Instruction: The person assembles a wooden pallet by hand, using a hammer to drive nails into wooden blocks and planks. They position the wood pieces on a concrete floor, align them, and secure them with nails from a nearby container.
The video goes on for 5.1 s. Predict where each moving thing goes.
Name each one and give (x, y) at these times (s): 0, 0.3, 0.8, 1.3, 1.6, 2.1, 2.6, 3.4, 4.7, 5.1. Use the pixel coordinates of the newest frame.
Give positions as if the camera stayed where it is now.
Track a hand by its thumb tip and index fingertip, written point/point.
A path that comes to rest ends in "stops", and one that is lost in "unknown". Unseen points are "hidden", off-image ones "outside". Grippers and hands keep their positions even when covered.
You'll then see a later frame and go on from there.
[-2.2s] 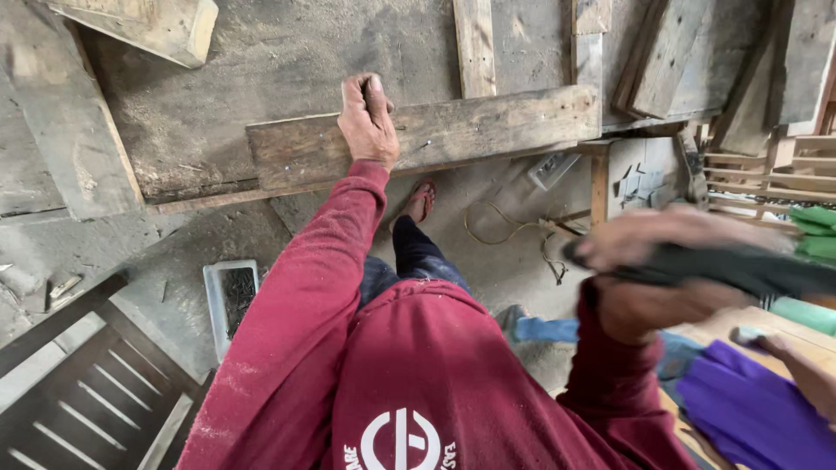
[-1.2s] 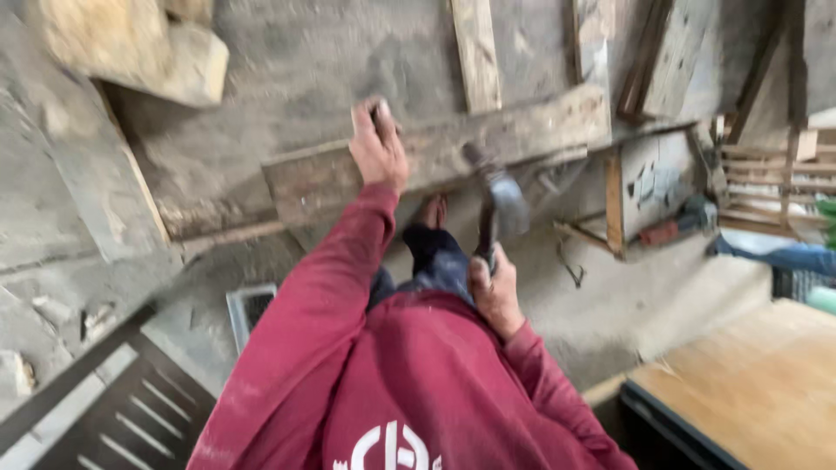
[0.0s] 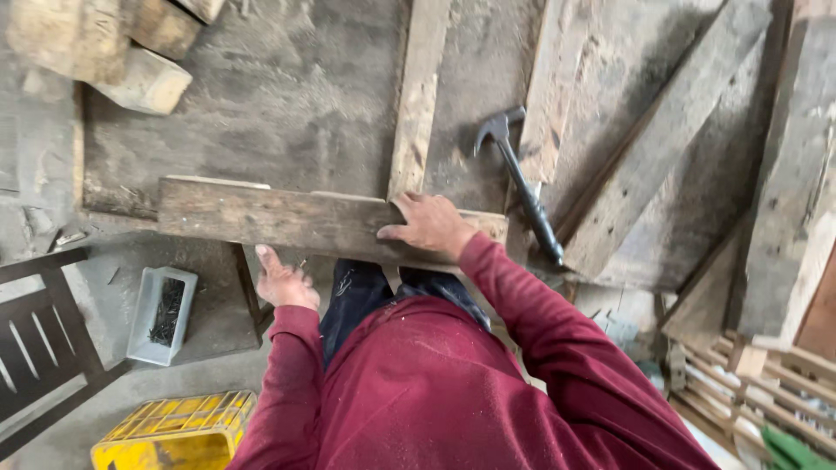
plank with three blocks nailed on: (333, 222) (340, 236) outside outside outside outside outside outside hidden hidden
yellowish stained wooden block: (72, 37) (72, 37) (72, 37) (72, 37) (72, 37) (72, 37) (72, 37) (72, 37) (342, 202) (428, 232)
left hand: (261, 248)/(276, 259) (279, 251)/(289, 268) outside outside outside outside outside (116, 170)/(123, 176) (310, 226)/(323, 229) (369, 219)/(362, 206)
right hand: (382, 235)/(399, 202) (389, 247)/(410, 225) outside/(534, 9) outside outside outside outside (126, 55)/(148, 15) (319, 181)/(335, 148) (408, 218)/(400, 190)

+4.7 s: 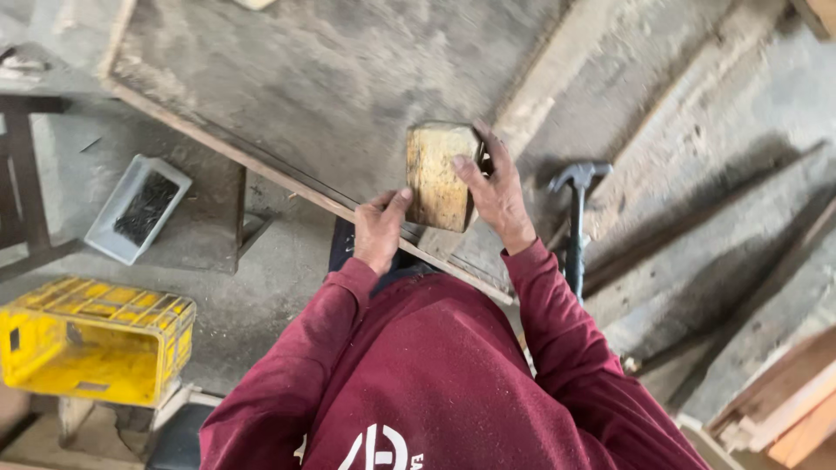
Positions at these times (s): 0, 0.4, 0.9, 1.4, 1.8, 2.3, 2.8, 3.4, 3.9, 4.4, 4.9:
yellowish stained wooden block: (441, 176) (500, 242) (491, 229) (488, 247) (493, 236) (494, 234) (503, 257) (535, 267) stops
pale wooden block stamped EPAL: outside outside outside outside outside outside outside outside (334, 72) (317, 125) (317, 137)
left hand: (408, 193)/(411, 195) (473, 215)/(463, 192) (472, 243)/(467, 222) (466, 255)/(459, 235) (473, 251)/(460, 242) (488, 257)/(470, 250) (470, 237)/(465, 235) outside (259, 30)/(264, 21) (267, 96)/(261, 82) (263, 127)/(256, 121)
right hand: (457, 162)/(477, 126) (511, 232)/(509, 196) (500, 244)/(518, 202) (511, 255)/(511, 218) (554, 249)/(558, 234) (573, 272)/(577, 251) (542, 262)/(551, 242) outside (334, 63)/(367, 28) (325, 160)/(324, 124) (331, 140)/(333, 112)

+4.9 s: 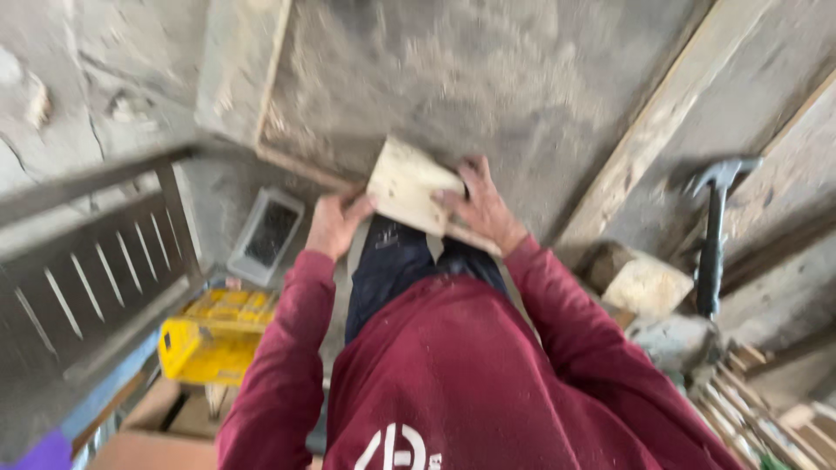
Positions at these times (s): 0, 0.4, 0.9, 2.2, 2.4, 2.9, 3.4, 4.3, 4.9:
wooden block with tan edge: outside outside outside (537, 73) (540, 62) (540, 66) (543, 76) (522, 91) (522, 91)
left hand: (377, 200)/(364, 187) outside outside outside outside outside outside outside outside
right hand: (439, 202)/(439, 175) (439, 89)/(462, 39) (406, 15)/outside (574, 78)/(592, 63) (578, 72)/(595, 59) (578, 73)/(595, 61) (580, 81)/(597, 71) outside outside

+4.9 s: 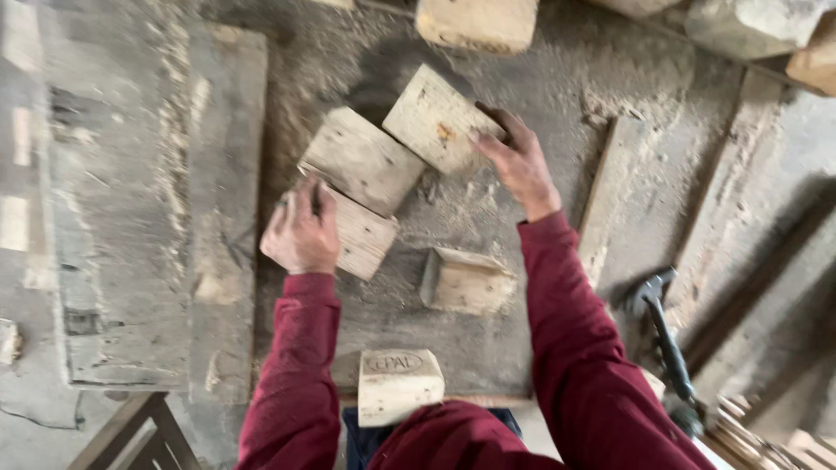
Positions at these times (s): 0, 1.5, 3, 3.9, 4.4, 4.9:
wooden block with orange spot: (441, 121) (432, 128) (551, 255) (500, 362) (490, 380) (492, 364)
left hand: (321, 185)/(314, 175) (320, 145)/(316, 134) (362, 298)/(367, 299) (420, 325)/(412, 328) (451, 395)/(438, 390) (460, 395)/(438, 391)
right hand: (473, 141)/(478, 105) (442, 187)/(449, 101) (545, 300)/(596, 255) (522, 412)/(536, 358) (537, 423)/(548, 381) (516, 418)/(520, 390)

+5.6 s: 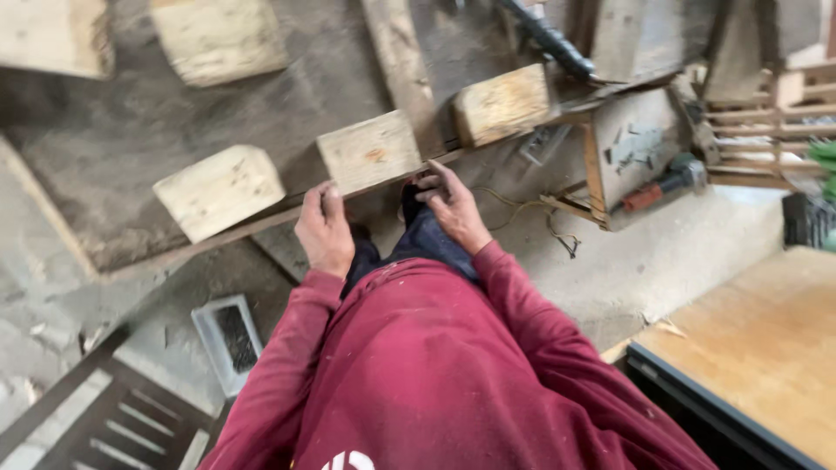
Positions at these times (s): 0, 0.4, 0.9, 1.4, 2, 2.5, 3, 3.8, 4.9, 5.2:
yellowish stained wooden block: (503, 106) (521, 108) (541, 98) stops
weathered grey plank: (619, 33) (619, 33) outside outside (463, 68) (409, 145) (400, 154) (475, 134) (363, 156) (374, 153)
left hand: (339, 190)/(335, 187) (504, 124)/(511, 138) (602, 62)/(606, 69) outside/(567, 10) (442, 63)/(408, 85) (390, 134)/(360, 136) (407, 175)/(366, 162) (423, 147)/(427, 175) (315, 187)/(336, 202) (331, 184)/(347, 210)
right hand: (430, 198)/(428, 163) (565, 99)/(571, 76) (616, 26)/outside outside/(637, 5) (611, 56)/(597, 31) (590, 90)/(579, 74) (616, 99)/(573, 99) (541, 101)/(548, 50) (484, 173)/(440, 113) (473, 160)/(427, 110)

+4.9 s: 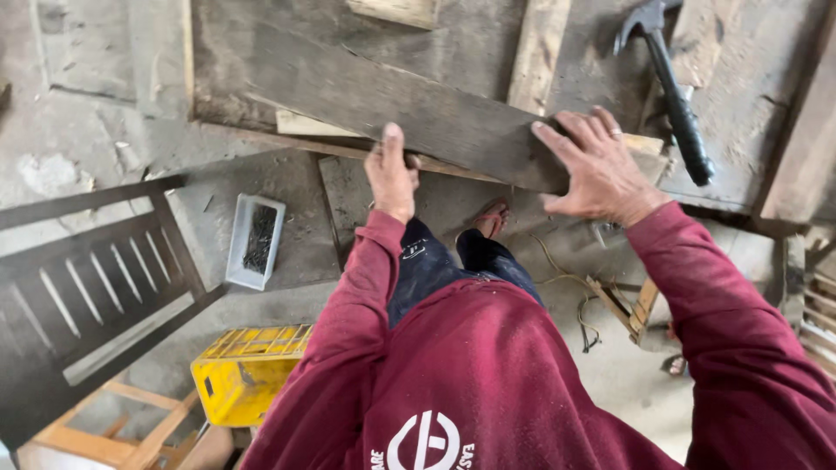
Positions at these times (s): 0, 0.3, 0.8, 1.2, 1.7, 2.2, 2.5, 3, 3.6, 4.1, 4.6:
yellowish stained wooden block: (643, 153) (643, 153) (643, 153) (657, 188) (645, 189) hidden hidden hidden hidden hidden hidden
weathered grey plank: (444, 120) (456, 125) (475, 123) (506, 138) (522, 145) (539, 147) (505, 137) (501, 139) (520, 145) (532, 149) (533, 154)
left hand: (389, 126)/(399, 151) (405, 133)/(406, 165) (578, 200)/(572, 140) (599, 216)/(630, 123) (609, 213)/(629, 128) (542, 200)/(550, 98) (493, 184)/(503, 99) (498, 185)/(506, 100) (599, 205)/(629, 121) (602, 209)/(630, 126) (593, 213)/(622, 129)
right hand: (545, 202)/(537, 122) (543, 185)/(528, 114) (610, 234)/(659, 215) (616, 224)/(698, 176) (602, 211)/(682, 159) (656, 214)/(665, 199) (652, 206)/(656, 199) (651, 209)/(654, 200) (654, 207)/(655, 202) (654, 208)/(659, 205) (655, 212)/(661, 206)

